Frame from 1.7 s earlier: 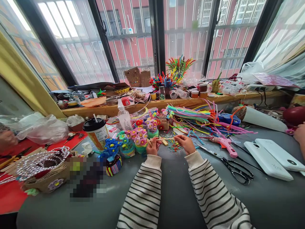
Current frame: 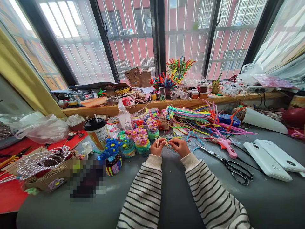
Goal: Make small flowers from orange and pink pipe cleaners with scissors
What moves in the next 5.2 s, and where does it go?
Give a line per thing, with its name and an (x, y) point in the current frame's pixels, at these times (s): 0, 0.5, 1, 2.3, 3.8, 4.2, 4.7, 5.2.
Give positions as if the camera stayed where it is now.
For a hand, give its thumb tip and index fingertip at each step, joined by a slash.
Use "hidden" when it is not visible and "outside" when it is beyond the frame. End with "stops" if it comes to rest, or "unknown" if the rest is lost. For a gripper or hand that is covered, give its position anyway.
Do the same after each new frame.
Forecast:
right hand: (169, 143)/(168, 143) (169, 143)/(168, 140) (168, 145)/(166, 143) (169, 143)/(168, 147) (171, 140)/(168, 141) (180, 134)/(177, 135) (174, 138)/(174, 139) (170, 143)/(170, 144)

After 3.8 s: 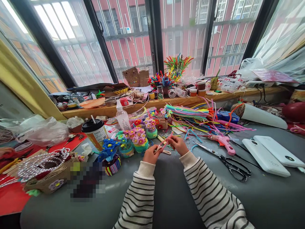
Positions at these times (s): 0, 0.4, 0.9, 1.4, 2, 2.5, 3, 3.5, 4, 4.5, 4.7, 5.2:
pink pipe cleaner: (163, 144) (169, 138) (167, 143) (164, 140) (164, 142) (164, 143) (163, 143) (163, 143) (162, 141) stops
left hand: (162, 149)/(162, 150) (166, 141)/(166, 145) (164, 142)/(164, 143) (163, 142)/(163, 141) (163, 142)/(162, 140) (162, 142)/(162, 141) (162, 141)/(161, 143) (160, 141)/(160, 144) (156, 139)/(156, 142) (159, 140)/(157, 138) (159, 140)/(157, 137) (156, 140)/(155, 140)
right hand: (169, 139)/(166, 140) (178, 132)/(175, 134) (172, 137)/(172, 138) (168, 142)/(168, 143) (167, 144)/(167, 145) (166, 144)/(166, 145) (166, 145)/(165, 145) (165, 145)/(165, 145) (166, 143)/(166, 141) (168, 142)/(166, 142) (168, 143)/(166, 142) (166, 145)/(164, 139)

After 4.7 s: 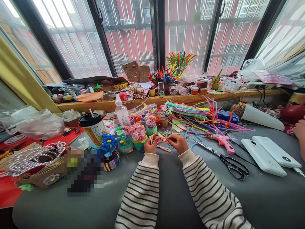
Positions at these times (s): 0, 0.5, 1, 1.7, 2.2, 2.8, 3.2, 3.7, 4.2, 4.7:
pink pipe cleaner: (162, 138) (161, 138) (163, 140) (163, 139) (163, 139) (167, 132) (168, 130) (167, 132) (165, 136) (167, 134)
pink pipe cleaner: (164, 148) (164, 148) (164, 148) (164, 148) (164, 148) (164, 148) (167, 148) (164, 138) (156, 137) (158, 137)
left hand: (159, 137)/(157, 134) (156, 136)/(155, 137) (161, 138)/(161, 140) (159, 137)/(159, 139) (159, 137)/(159, 140) (163, 139)/(162, 138) (164, 149)/(166, 149) (163, 137)/(163, 135) (159, 136)/(159, 136) (160, 136)/(159, 138)
right hand: (168, 140)/(166, 139) (167, 142)/(165, 136) (168, 140)/(166, 136) (169, 139)/(166, 136) (168, 140)/(165, 139) (173, 134)/(172, 134) (174, 133)/(173, 132) (174, 134)/(174, 132) (172, 137)/(172, 133) (175, 134)/(174, 130)

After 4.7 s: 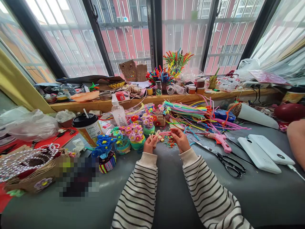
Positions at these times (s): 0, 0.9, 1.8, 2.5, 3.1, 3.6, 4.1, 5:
pink pipe cleaner: (164, 134) (165, 142) (166, 139) (168, 139) (164, 140) (163, 138) (162, 138) (164, 135)
left hand: (157, 136)/(157, 138) (165, 142)/(165, 142) (159, 136)/(164, 141) (155, 135)/(159, 140) (161, 139)/(159, 136) (163, 140)/(162, 136) (163, 139)/(162, 137) (165, 134)/(164, 133)
right hand: (172, 134)/(171, 130) (168, 138)/(166, 134) (168, 136)/(167, 135) (171, 134)/(171, 134) (168, 137)/(169, 137) (165, 140)/(165, 139) (164, 140)/(163, 139) (166, 131)/(163, 130)

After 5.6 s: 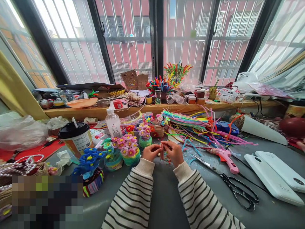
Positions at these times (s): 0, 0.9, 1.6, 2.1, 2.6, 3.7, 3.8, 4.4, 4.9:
pink pipe cleaner: (162, 151) (162, 153) (159, 144) (161, 145) (160, 149) (160, 148) (160, 148) (158, 147) (160, 146)
left hand: (163, 149)/(162, 148) (165, 151)/(165, 152) (152, 148)/(153, 146) (152, 154)/(155, 145) (153, 145)/(155, 145) (160, 150)/(161, 148) (160, 151)/(161, 149) (157, 151)/(161, 148) (158, 150)/(150, 139)
right hand: (165, 145)/(160, 143) (165, 146)/(160, 145) (164, 145)/(164, 140) (164, 147)/(164, 144) (169, 141)/(167, 144) (164, 146)/(164, 147) (164, 146)/(164, 148) (163, 148)/(161, 151) (167, 144)/(166, 147)

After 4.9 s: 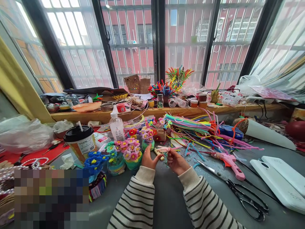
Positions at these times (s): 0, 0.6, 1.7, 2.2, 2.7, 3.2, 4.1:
left hand: (161, 154)/(153, 143) (161, 152)/(164, 152) (161, 153)/(165, 153) (161, 153)/(165, 154) (161, 155)/(164, 153) (162, 157)/(164, 156) (155, 149)/(154, 147)
right hand: (170, 148)/(169, 151) (165, 151)/(163, 153) (163, 156)/(160, 149) (163, 157)/(161, 147) (164, 162)/(157, 150) (165, 159)/(161, 151) (170, 151)/(168, 152)

